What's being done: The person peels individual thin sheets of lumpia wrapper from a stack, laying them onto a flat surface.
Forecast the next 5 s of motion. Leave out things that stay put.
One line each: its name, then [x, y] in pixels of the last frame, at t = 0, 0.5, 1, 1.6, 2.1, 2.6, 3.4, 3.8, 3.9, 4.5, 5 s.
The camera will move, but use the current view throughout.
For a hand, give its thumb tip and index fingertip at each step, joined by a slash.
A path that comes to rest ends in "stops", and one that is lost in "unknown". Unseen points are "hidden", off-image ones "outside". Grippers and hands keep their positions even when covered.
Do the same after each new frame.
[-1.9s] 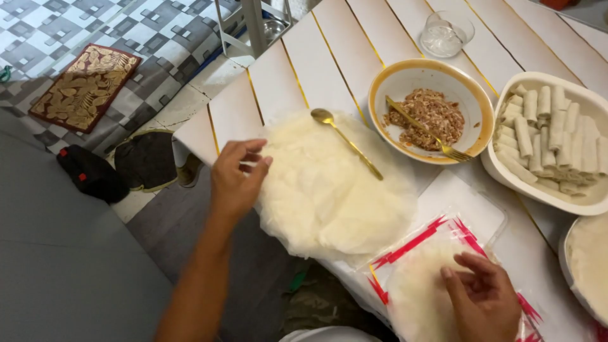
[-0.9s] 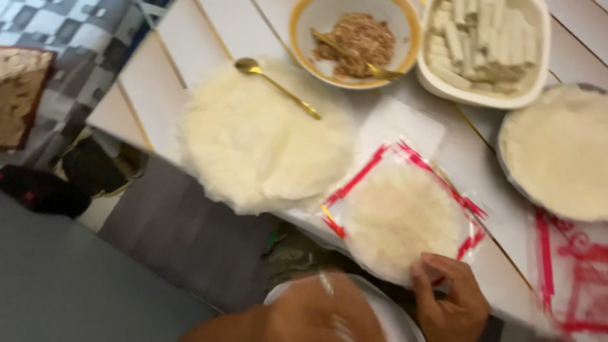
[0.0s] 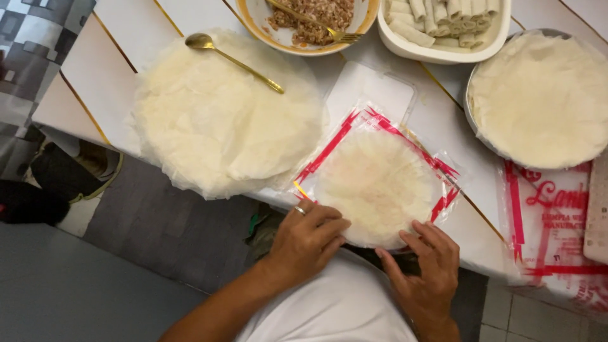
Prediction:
small round lumpia wrapper: [374, 189] [379, 191] [383, 181] [389, 177] stops
left hand: [342, 233]/[346, 224] [353, 230]/[349, 233] [365, 228]/[360, 234] [379, 222]/[369, 236] [379, 227]/[378, 230] [375, 226]/[378, 230] [390, 236]/[384, 227] [400, 231]/[393, 236] [401, 235]/[396, 237] [398, 233]/[412, 221] [393, 223]/[402, 209]
right hand: [380, 248]/[404, 235] [391, 251]/[418, 241] [381, 264]/[413, 242] [393, 255]/[420, 235] [397, 246]/[398, 236] [389, 239]/[402, 226] [389, 239]/[394, 238] [389, 240]/[390, 240] [388, 241]/[390, 245] [401, 242]/[395, 236] [400, 237]/[395, 243]

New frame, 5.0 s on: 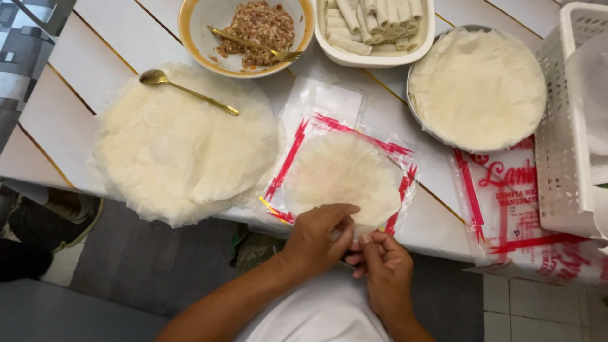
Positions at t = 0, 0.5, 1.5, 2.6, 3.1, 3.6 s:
left hand: [350, 225]/[355, 210] [355, 225]/[354, 221] [345, 217]/[345, 219] [348, 211]/[348, 216] [348, 219]/[350, 219] [346, 216]/[345, 217]
right hand: [364, 238]/[360, 244] [363, 236]/[363, 241] [362, 230]/[364, 247] [372, 221]/[373, 228] [365, 218]/[374, 223] [370, 216]/[382, 213]

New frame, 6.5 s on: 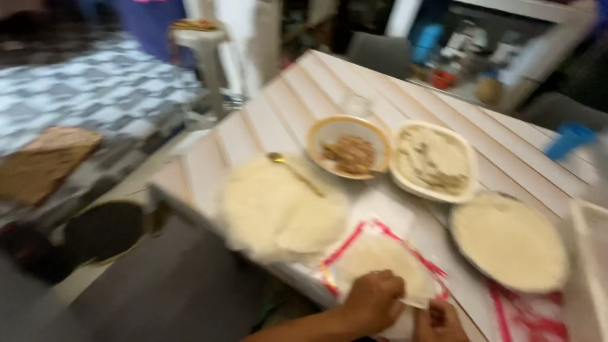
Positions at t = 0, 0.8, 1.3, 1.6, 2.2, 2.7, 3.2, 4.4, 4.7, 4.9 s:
small round lumpia wrapper: [380, 266] [402, 264] [400, 266] [400, 267] [402, 270] [402, 268] stops
left hand: [398, 304]/[398, 297] [414, 297]/[415, 293] [418, 313]/[423, 289] [407, 316]/[411, 302] [411, 321]/[408, 316] [410, 306]/[415, 291] [421, 303]/[424, 295] [429, 294]/[422, 299] [425, 291]/[417, 299] [423, 293]/[424, 295]
right hand: [419, 299]/[424, 302] [436, 303]/[436, 307] [441, 304]/[442, 302] [441, 301]/[443, 299] [442, 307]/[450, 295] [437, 302]/[448, 297] [433, 307]/[449, 302] [438, 305]/[448, 294] [439, 305]/[439, 299] [439, 304]/[438, 300]

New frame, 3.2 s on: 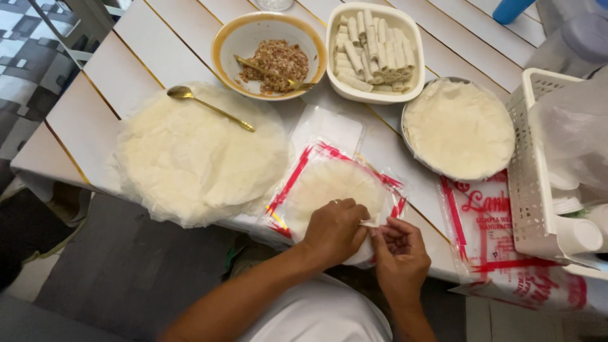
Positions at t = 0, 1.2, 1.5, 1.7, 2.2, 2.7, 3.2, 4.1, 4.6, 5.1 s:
left hand: [362, 227]/[365, 217] [365, 222]/[360, 230] [361, 220]/[355, 230] [361, 221]/[362, 223] [360, 222]/[359, 216] [364, 219]/[363, 221] [359, 218]/[362, 218] [368, 223]/[362, 200] [361, 216]/[359, 216] [370, 228]/[358, 204]
right hand: [373, 230]/[388, 219] [378, 226]/[386, 212] [379, 225]/[378, 219] [379, 224]/[377, 220] [381, 222]/[379, 225] [378, 220]/[379, 211] [381, 218]/[380, 216] [384, 219]/[381, 221] [383, 226]/[383, 226] [374, 218]/[375, 221]

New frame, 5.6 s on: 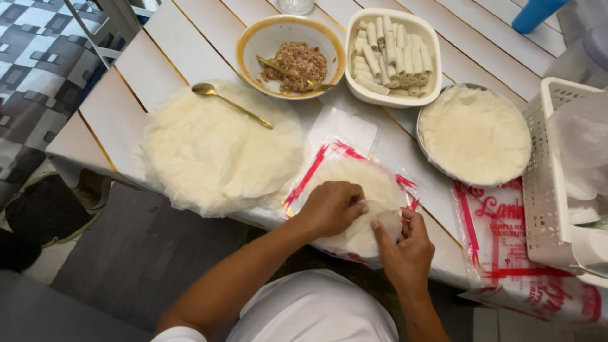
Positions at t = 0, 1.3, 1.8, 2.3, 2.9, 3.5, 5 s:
small round lumpia wrapper: [359, 201] [360, 208] [358, 208] [355, 211] [362, 188] [351, 180] [348, 179]
clear plastic bag with red border: [351, 198] [351, 198] [351, 198] [356, 205] [369, 195] [378, 192] [378, 192]
left hand: [366, 209]/[356, 208] [348, 212]/[346, 216] [357, 223]/[361, 226] [303, 238]/[299, 228] [325, 206]/[313, 185] [318, 208]/[325, 205] [335, 221]/[327, 209]
right hand: [376, 222]/[395, 213] [368, 240]/[405, 210] [360, 235]/[385, 201] [360, 230]/[371, 227] [362, 208]/[366, 207] [350, 199]/[355, 198] [348, 187]/[354, 192]

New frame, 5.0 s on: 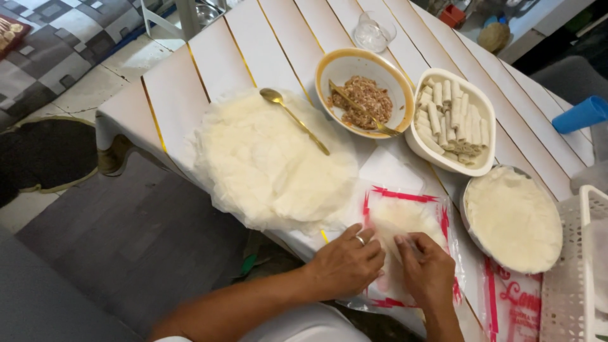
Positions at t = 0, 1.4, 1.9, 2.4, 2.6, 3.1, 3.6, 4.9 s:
small round lumpia wrapper: [404, 231] [414, 236] [418, 234] [420, 231] [418, 231] [420, 229] [414, 233] [411, 230]
gold fork: [364, 112] [364, 112] [372, 115] [392, 93] [379, 73] [337, 87] stops
left hand: [384, 270]/[379, 256] [391, 274]/[392, 254] [372, 105]/[377, 100] [384, 92]/[389, 100] [380, 69]/[382, 77] [341, 86]/[345, 89] [347, 99]/[352, 98] [391, 252]/[391, 250]
right hand: [399, 238]/[401, 244] [404, 247]/[407, 243] [406, 247]/[407, 252] [406, 247]/[406, 252] [405, 249]/[406, 251] [405, 245]/[408, 247] [403, 249]/[410, 250] [407, 237]/[415, 252]

